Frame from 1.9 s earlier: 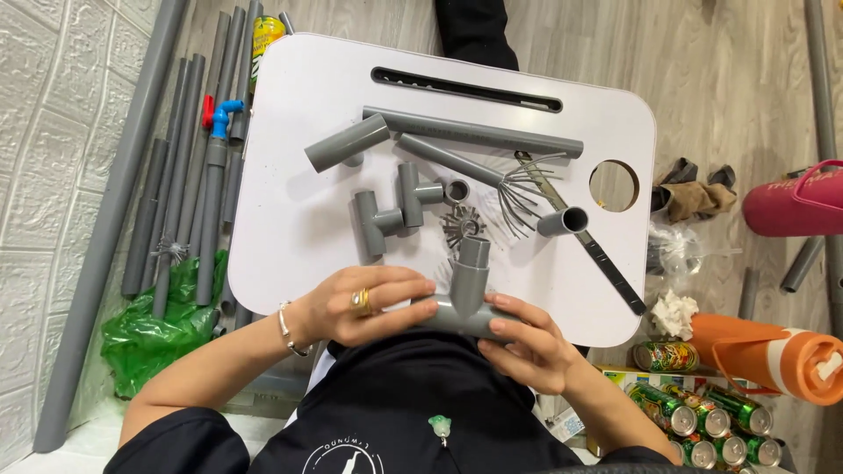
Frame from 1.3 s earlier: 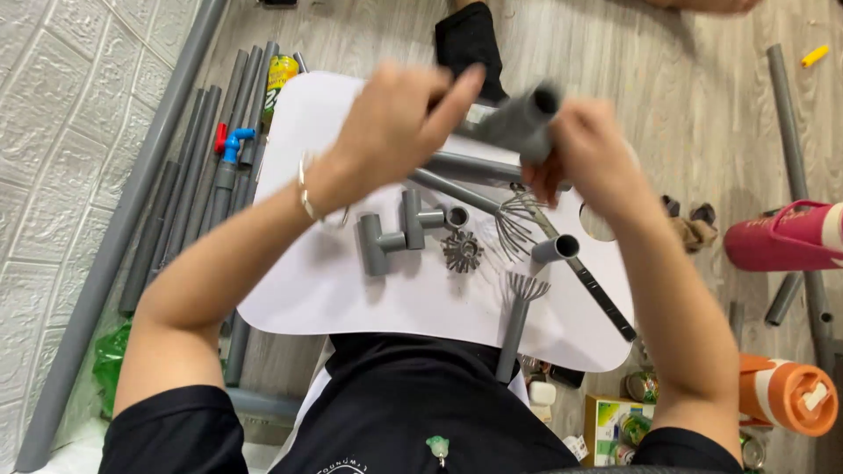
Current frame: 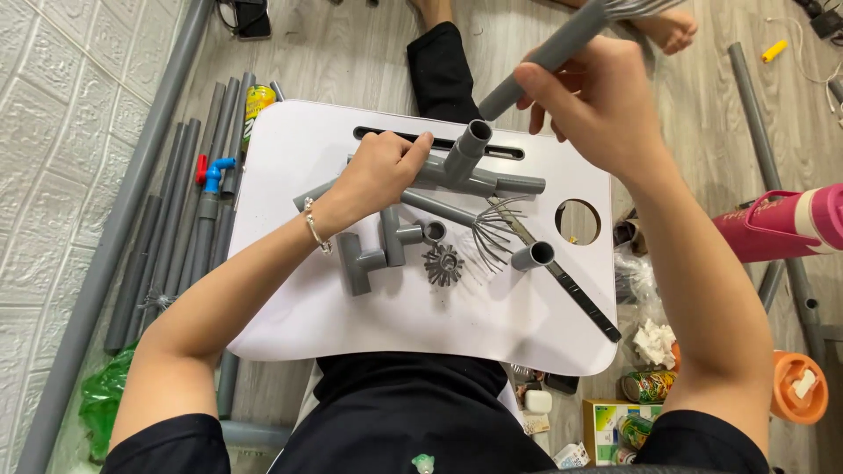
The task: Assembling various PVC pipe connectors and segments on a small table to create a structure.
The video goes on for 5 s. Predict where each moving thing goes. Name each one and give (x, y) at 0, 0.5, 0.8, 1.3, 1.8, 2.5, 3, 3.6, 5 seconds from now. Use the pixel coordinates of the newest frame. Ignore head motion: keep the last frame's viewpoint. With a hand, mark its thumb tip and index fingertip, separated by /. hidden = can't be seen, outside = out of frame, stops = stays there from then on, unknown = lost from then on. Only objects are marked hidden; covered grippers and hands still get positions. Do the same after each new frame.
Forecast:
grey PVC tee connector: (458, 167) (462, 157) (461, 154) (461, 131) (477, 78) (446, 300) (499, 310) (483, 313) (462, 294)
grey PVC pipe with frayed end: (560, 50) (527, 52) (500, 77) (480, 67) (506, 14) hidden hidden hidden (426, 242)
left hand: (427, 139)/(401, 187) (435, 132)/(412, 177) (432, 127)/(417, 171) (433, 104)/(423, 154) (443, 47)/(434, 90) (399, 312)/(399, 319) (249, 351)/(255, 347) (310, 372)/(306, 384) (440, 276)/(445, 245)
right hand: (519, 81)/(524, 80) (499, 81)/(509, 93) (476, 116)/(476, 94) (499, 130)/(480, 136) (517, 75)/(509, 89) (467, 328)/(465, 338) (525, 296)/(523, 279) (511, 306)/(499, 294) (482, 279)/(449, 273)

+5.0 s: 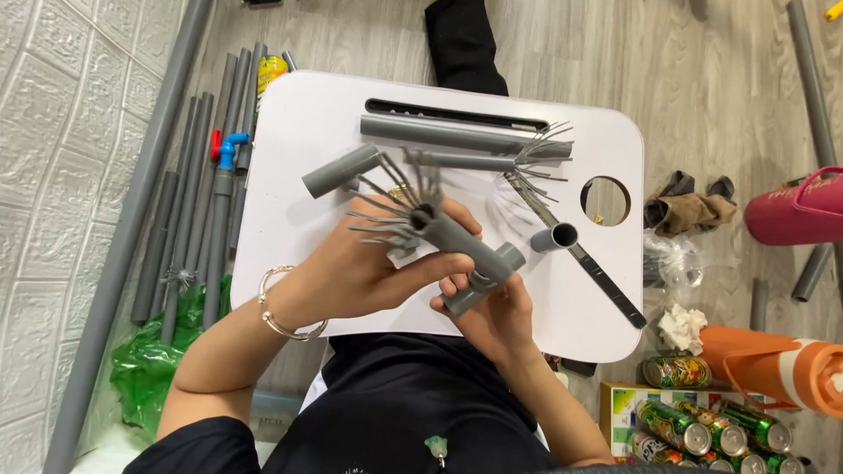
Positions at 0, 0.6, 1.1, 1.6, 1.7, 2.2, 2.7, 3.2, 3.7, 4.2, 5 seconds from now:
grey PVC tee connector: (483, 279) (501, 269) (532, 235) (479, 224) (478, 223) (475, 223) (474, 220) (472, 218) (471, 220) (436, 198) (445, 224)
grey PVC pipe with frayed end: (448, 234) (527, 233) (529, 168) (503, 161) (502, 161) (496, 164) (494, 149) (493, 143) (470, 302) (470, 302) (556, 294)
left hand: (462, 271)/(469, 236) (495, 304)/(515, 201) (470, 264)/(477, 209) (445, 242)/(456, 212) (446, 244)/(457, 211) (435, 218)/(442, 218) (431, 213)/(439, 207) (425, 208)/(439, 205) (429, 227)/(447, 227) (424, 217)/(426, 184) (430, 220)/(426, 206)
right hand: (505, 264)/(469, 257) (528, 248)/(495, 240) (572, 232)/(531, 203) (527, 235)/(510, 209) (527, 232)/(506, 211) (524, 232)/(506, 214) (525, 232)/(507, 212) (520, 222)/(500, 211) (500, 234)/(507, 236) (511, 263)/(516, 233) (520, 292)/(547, 309)

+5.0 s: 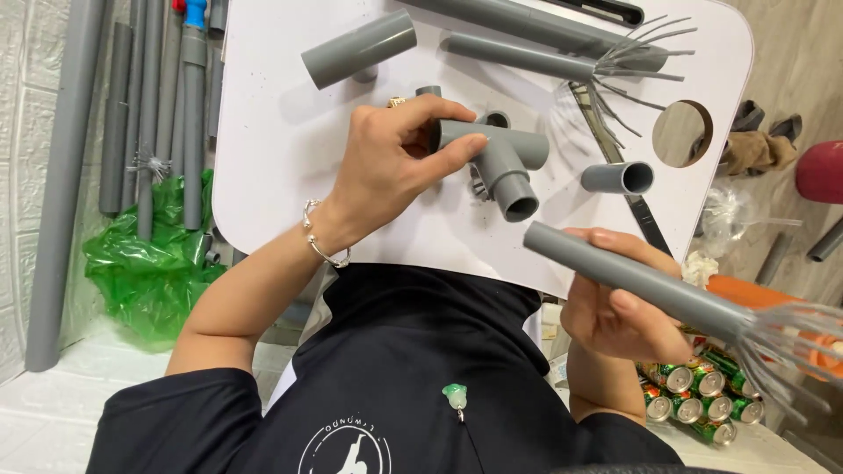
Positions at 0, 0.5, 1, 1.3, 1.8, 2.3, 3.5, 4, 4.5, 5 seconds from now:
grey PVC tee connector: (497, 154) (481, 144) (488, 158) (479, 146) (478, 156) (482, 161) (470, 149) (464, 147) (487, 131) outside
grey PVC pipe with frayed end: (659, 290) (596, 261) (641, 195) (548, 150) (534, 181) (531, 191) (508, 175) (506, 174) (542, 159) outside
left hand: (477, 146)/(473, 124) (467, 127)/(461, 128) (476, 132)/(466, 139) (471, 126)/(461, 136) (468, 135)/(466, 139) (467, 138)/(467, 139) (462, 124)/(461, 131) (458, 124)/(459, 129) (480, 91)/(479, 105) outside
right hand: (582, 261)/(625, 296) (568, 220)/(557, 235) (569, 178)/(568, 186) (541, 242)/(527, 208) (463, 427)/(448, 400) (479, 409)/(491, 383) (614, 414)/(584, 420) (589, 381)/(564, 384) (538, 212)/(575, 161) (699, 36)/(697, 2)

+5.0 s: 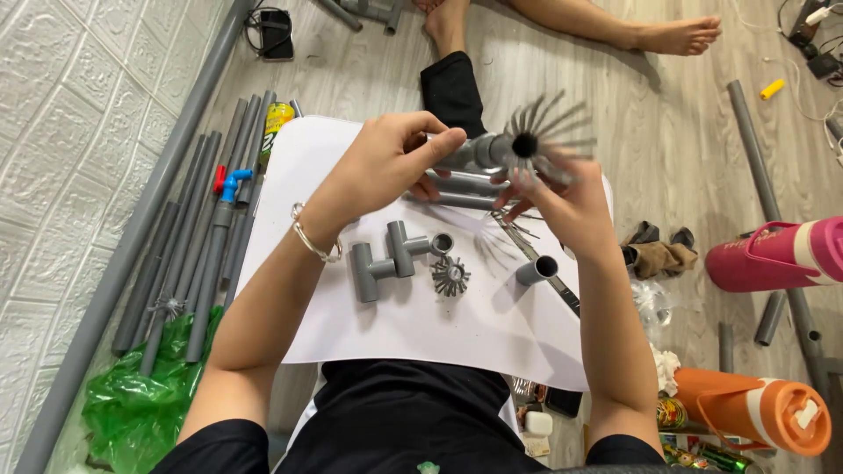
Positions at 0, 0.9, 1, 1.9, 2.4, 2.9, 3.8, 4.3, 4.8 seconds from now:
grey PVC tee connector: (477, 154) (489, 102) (490, 100) (497, 106) (496, 114) stops
grey PVC pipe with frayed end: (516, 146) (529, 47) (529, 33) (538, 22) (513, 142) (491, 182) (467, 204) (466, 198) (463, 177)
left hand: (456, 136)/(454, 149) (452, 80)/(454, 111) (452, 83)/(454, 122) (456, 86)/(470, 110) (458, 96)/(444, 140) (450, 85)/(405, 134) (446, 80)/(418, 133) (449, 85)/(422, 139) (451, 88)/(447, 136)
right hand: (519, 174)/(513, 160) (530, 119)/(525, 129) (531, 118)/(516, 131) (544, 119)/(518, 129) (538, 139)/(529, 158) (559, 126)/(511, 131) (557, 121)/(520, 116) (531, 138)/(517, 126) (516, 139)/(510, 128)

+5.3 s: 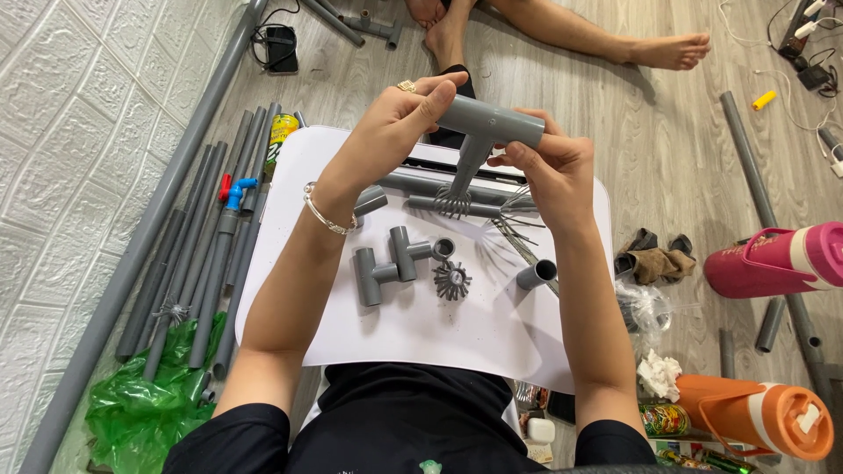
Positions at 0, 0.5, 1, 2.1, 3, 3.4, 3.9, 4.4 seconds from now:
grey PVC tee connector: (486, 126) (495, 120) (493, 116) (427, 64) (395, 14) (422, 27) (458, 59) (465, 69)
grey PVC pipe with frayed end: (461, 182) (466, 170) (463, 171) (426, 181) (519, 126) (568, 134) (512, 173) (478, 180)
left hand: (445, 94)/(435, 140) (465, 129)/(471, 136) (477, 121)/(483, 117) (397, 61)/(410, 69) (337, 36)/(381, 42) (363, 46)/(404, 58) (404, 64)/(439, 82) (426, 72)/(453, 73)
right hand: (510, 149)/(503, 140) (518, 144)/(513, 130) (522, 142)/(512, 128) (474, 155)/(460, 134) (515, 156)/(525, 128) (557, 146)/(584, 108) (485, 141)/(500, 128) (471, 261)/(518, 114)

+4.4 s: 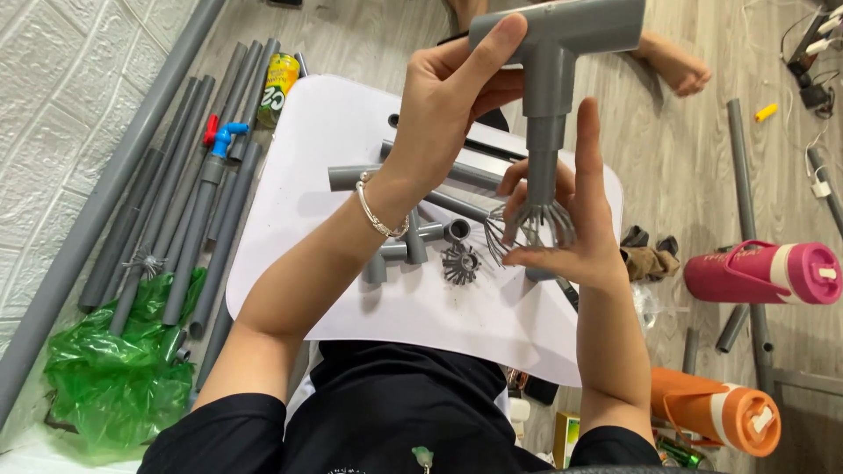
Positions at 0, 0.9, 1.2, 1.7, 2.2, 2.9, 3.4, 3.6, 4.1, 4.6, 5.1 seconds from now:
grey PVC tee connector: (553, 46) (548, 77) (536, 81) (555, 87) (565, 107) (552, 256) (533, 269) (528, 267) (520, 272) (515, 274) (523, 273)
grey PVC pipe with frayed end: (541, 184) (509, 151) (492, 156) (505, 157) (523, 172) hidden hidden hidden hidden hidden hidden
short grey PVC piece with splayed spikes: (460, 263) (460, 263) (458, 256) (503, 271) (467, 289) (503, 279) hidden hidden hidden hidden hidden
left hand: (510, 43)/(532, 47) (513, 64)/(517, 71) (506, 64)/(509, 64) (498, 67)/(508, 57) (512, 77)/(520, 71) (551, 270)/(544, 246) (527, 287)/(525, 263) (520, 285)/(518, 262) (515, 288)/(509, 264) (507, 293)/(492, 269) (514, 290)/(506, 272)
right hand: (499, 262)/(588, 108) (481, 272)/(492, 253) (464, 274)/(459, 252) (502, 291)/(500, 268) (479, 313)/(476, 268) (561, 333)/(567, 296) (549, 322)/(548, 308) (546, 317)/(543, 304) (541, 319)/(539, 311) (531, 316)/(529, 306) (539, 317)/(536, 307)

